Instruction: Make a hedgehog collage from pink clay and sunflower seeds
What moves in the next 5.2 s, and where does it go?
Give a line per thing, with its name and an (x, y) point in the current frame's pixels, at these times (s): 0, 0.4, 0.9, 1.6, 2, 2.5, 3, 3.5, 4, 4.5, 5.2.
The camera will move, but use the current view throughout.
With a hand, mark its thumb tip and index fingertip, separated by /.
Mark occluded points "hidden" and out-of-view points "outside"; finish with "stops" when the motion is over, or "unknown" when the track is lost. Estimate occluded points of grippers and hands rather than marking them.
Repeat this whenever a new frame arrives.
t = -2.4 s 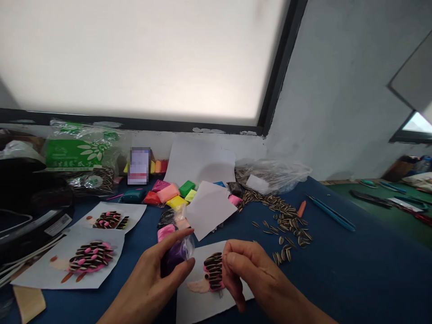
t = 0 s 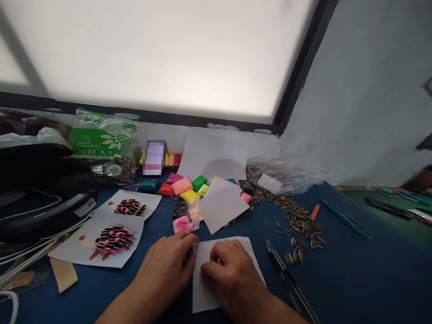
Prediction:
left hand: (187, 253)/(198, 245) (187, 254)/(197, 246) (188, 254)/(197, 245) (187, 253)/(197, 245) (187, 253)/(196, 247) (192, 233)/(194, 248) (187, 231)/(197, 225) (207, 258)/(217, 235) unknown
right hand: (209, 262)/(209, 276) (208, 260)/(209, 278) (219, 273)/(208, 275) (215, 276)/(204, 266) (240, 256)/(224, 259) (248, 242)/(237, 249) (251, 240)/(242, 246) (270, 230)/(272, 245) (273, 227)/(269, 233) (285, 244)/(282, 245) (290, 250)/(290, 250)

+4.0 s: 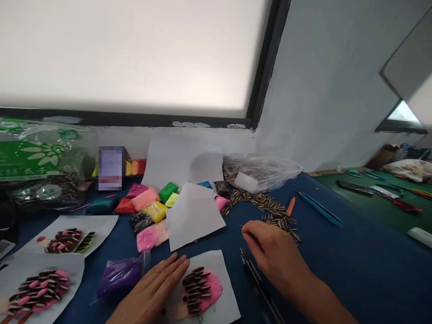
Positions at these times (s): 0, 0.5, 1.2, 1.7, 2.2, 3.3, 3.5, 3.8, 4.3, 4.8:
striped sunflower seed: hidden hidden hidden hidden (233, 292) (204, 299) (203, 301) stops
right hand: (246, 232)/(243, 240) (260, 248)/(258, 248) (266, 254)/(266, 253) (257, 240)/(248, 249) (244, 286)/(237, 295) (219, 296)/(216, 313) (220, 300)/(212, 312) (218, 297)/(212, 308) (217, 301)/(214, 314) (223, 294)/(219, 309)

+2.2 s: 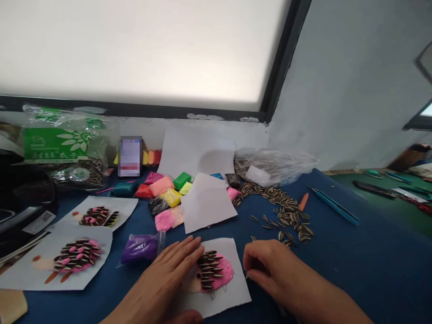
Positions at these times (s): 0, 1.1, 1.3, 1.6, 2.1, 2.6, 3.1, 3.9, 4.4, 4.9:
striped sunflower seed: (246, 274) (219, 278) (217, 280) stops
striped sunflower seed: (254, 218) (254, 218) (254, 218) (254, 218) (254, 218) (254, 218) (253, 220) (251, 223) (226, 265) (221, 262)
left hand: (197, 309)/(209, 249) (189, 305)/(206, 250) (190, 305)/(207, 251) (191, 305)/(207, 251) (193, 307)/(208, 251) (195, 306)/(208, 251) (202, 317)/(208, 248) (195, 311)/(209, 247) (190, 310)/(209, 250) (196, 313)/(208, 251)
right hand: (256, 271)/(249, 278) (232, 278)/(229, 292) (232, 282)/(225, 291) (230, 279)/(224, 288) (230, 282)/(227, 293) (236, 275)/(233, 288) (257, 228)/(250, 228) (255, 224)/(249, 228) (230, 265)/(225, 269) (230, 261)/(223, 267)

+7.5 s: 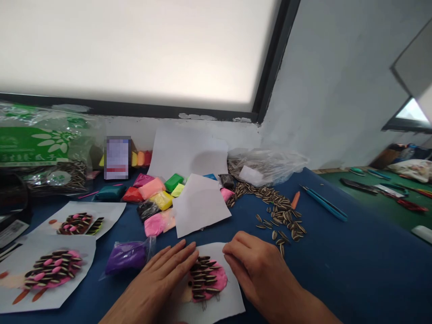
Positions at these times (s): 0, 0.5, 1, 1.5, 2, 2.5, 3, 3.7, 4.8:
left hand: (191, 322)/(200, 253) (192, 323)/(200, 256) (182, 278)/(195, 246) (177, 289)/(182, 237) (182, 303)/(191, 248) (180, 302)/(192, 252) (181, 304)/(193, 255) (181, 307)/(195, 254) (188, 307)/(201, 254)
right hand: (229, 252)/(224, 263) (204, 257)/(199, 257) (198, 251)/(194, 252) (196, 254)/(193, 258) (203, 250)/(200, 260) (198, 259)/(198, 267) (200, 267)/(198, 273) (218, 244)/(214, 255) (264, 221)/(259, 228)

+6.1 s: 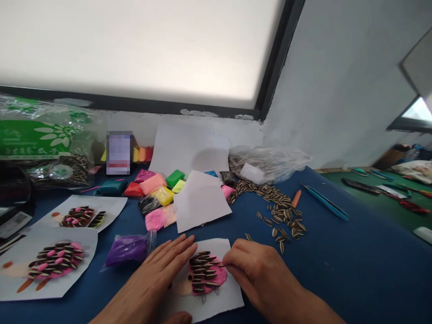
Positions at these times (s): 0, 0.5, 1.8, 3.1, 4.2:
right hand: (228, 263)/(222, 272) (224, 264)/(217, 272) (267, 217)/(254, 214) (222, 253)/(216, 259) (224, 253)/(213, 256)

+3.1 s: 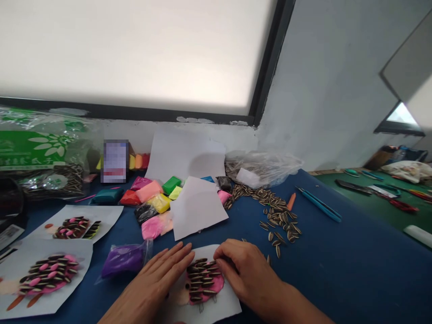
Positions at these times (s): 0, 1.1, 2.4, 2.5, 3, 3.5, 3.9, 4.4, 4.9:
left hand: (183, 314)/(196, 255) (182, 313)/(196, 257) (180, 308)/(195, 255) (180, 308)/(195, 255) (176, 308)/(195, 255) (182, 310)/(197, 255) stops
right hand: (219, 259)/(213, 265) (221, 259)/(210, 263) (264, 248)/(261, 254) (260, 241)/(256, 248) (269, 255)/(269, 264) (242, 255)/(236, 264) (231, 275)/(231, 288) (232, 271)/(233, 284) (228, 275)/(230, 287)

